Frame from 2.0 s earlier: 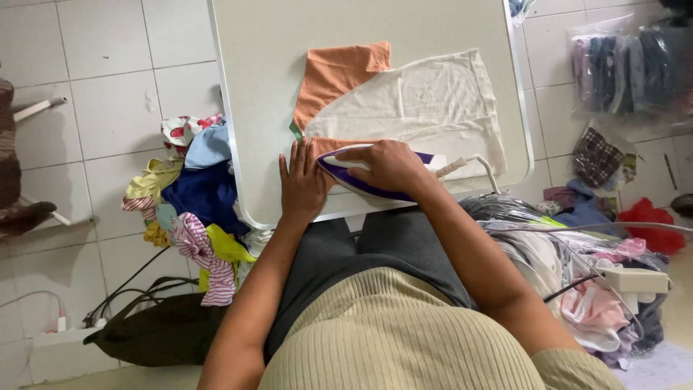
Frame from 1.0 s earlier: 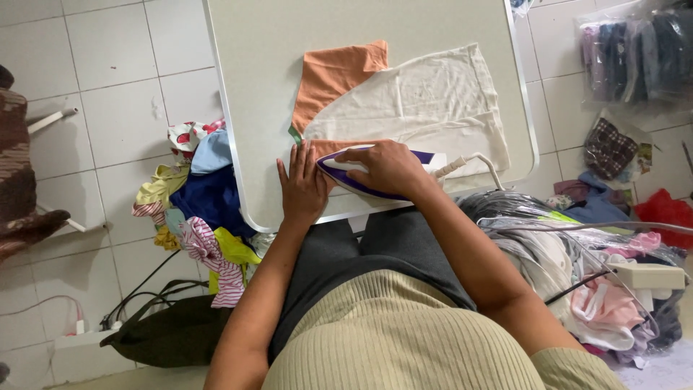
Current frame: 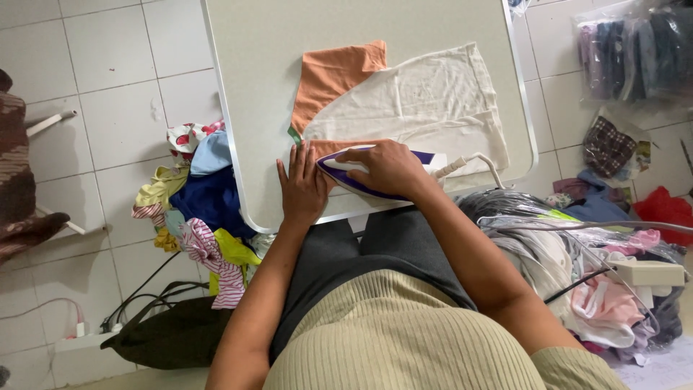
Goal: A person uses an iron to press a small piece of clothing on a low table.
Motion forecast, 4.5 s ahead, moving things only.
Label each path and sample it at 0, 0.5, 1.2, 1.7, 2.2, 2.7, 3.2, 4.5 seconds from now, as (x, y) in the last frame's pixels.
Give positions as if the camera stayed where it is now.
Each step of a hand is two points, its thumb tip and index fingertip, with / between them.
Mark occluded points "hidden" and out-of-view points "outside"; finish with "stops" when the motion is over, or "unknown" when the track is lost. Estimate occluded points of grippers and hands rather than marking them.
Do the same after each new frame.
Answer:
purple and white iron: (379, 173) (379, 175) (378, 176) (377, 174) (380, 178) (431, 162) (434, 157) (453, 163)
small white shirt with orange sleeves: (395, 116) (395, 116) (395, 116) (395, 116) (395, 116) (395, 116) (395, 116) (369, 134)
left hand: (320, 172)/(315, 147) (321, 174)/(315, 148) (323, 174)/(317, 147) (325, 175)/(314, 148) (345, 191)/(330, 163) (326, 191)/(310, 171) (344, 179)/(331, 152) (281, 100)/(278, 98)
right hand: (352, 172)/(345, 161) (351, 173)/(343, 162) (352, 176)/(342, 163) (362, 176)/(343, 162) (361, 170)/(348, 155) (417, 147)/(407, 131) (425, 138)/(420, 123) (443, 144)/(439, 130)

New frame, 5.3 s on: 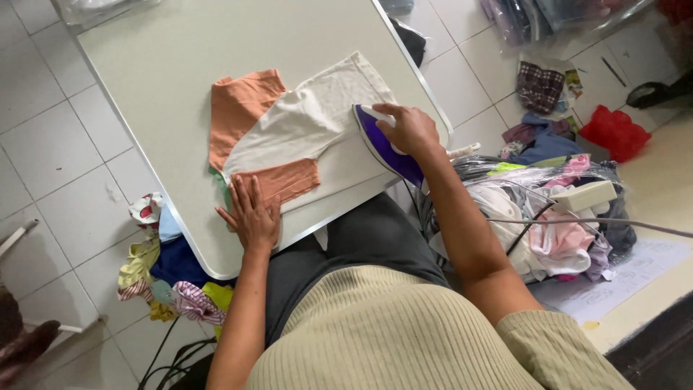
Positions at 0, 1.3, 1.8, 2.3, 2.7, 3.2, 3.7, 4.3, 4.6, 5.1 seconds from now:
purple and white iron: (391, 141) (349, 106) (347, 102) stops
small white shirt with orange sleeves: (303, 135) (289, 142) stops
left hand: (277, 197)/(254, 177) (255, 160)/(230, 141) stops
right hand: (381, 125)/(377, 110) (321, 104)/(334, 87) (319, 99)/(337, 78) (320, 106)/(337, 83) stops

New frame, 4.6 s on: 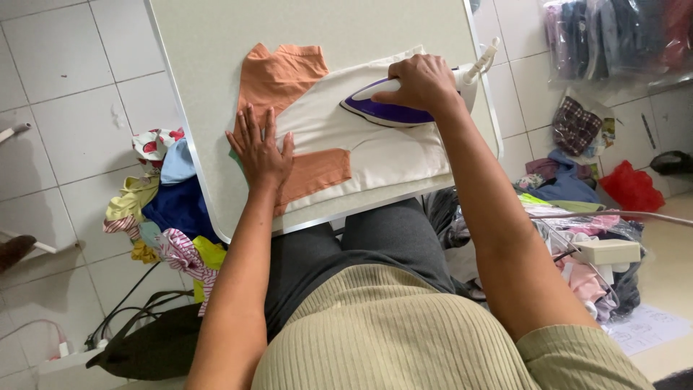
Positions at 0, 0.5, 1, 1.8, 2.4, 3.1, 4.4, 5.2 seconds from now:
purple and white iron: (402, 101) (405, 101) (405, 102) (405, 104) (405, 103) (406, 103) (415, 110) (415, 110)

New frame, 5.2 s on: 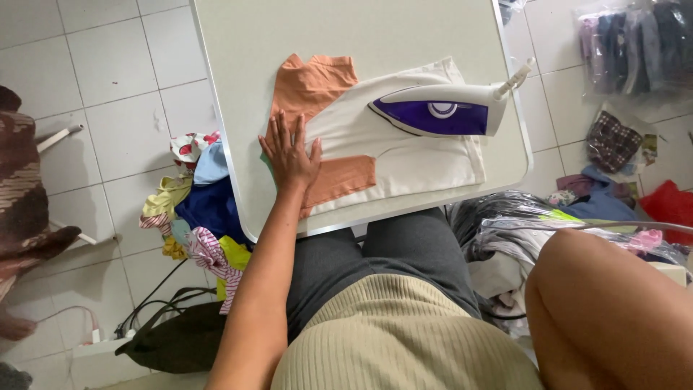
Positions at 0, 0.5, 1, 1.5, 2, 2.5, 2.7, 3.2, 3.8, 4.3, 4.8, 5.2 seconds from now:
purple and white iron: (439, 110) (439, 110) (439, 102) (435, 96) (435, 91) (440, 93) (448, 94) (391, 154) (440, 137) (455, 140) (452, 145) (451, 146)
left hand: (319, 140)/(302, 115) (319, 141)/(303, 114) (314, 135)/(298, 109) (311, 134)/(294, 108) (302, 134)/(277, 109) (293, 156)/(268, 134) (317, 171)/(301, 147) stops

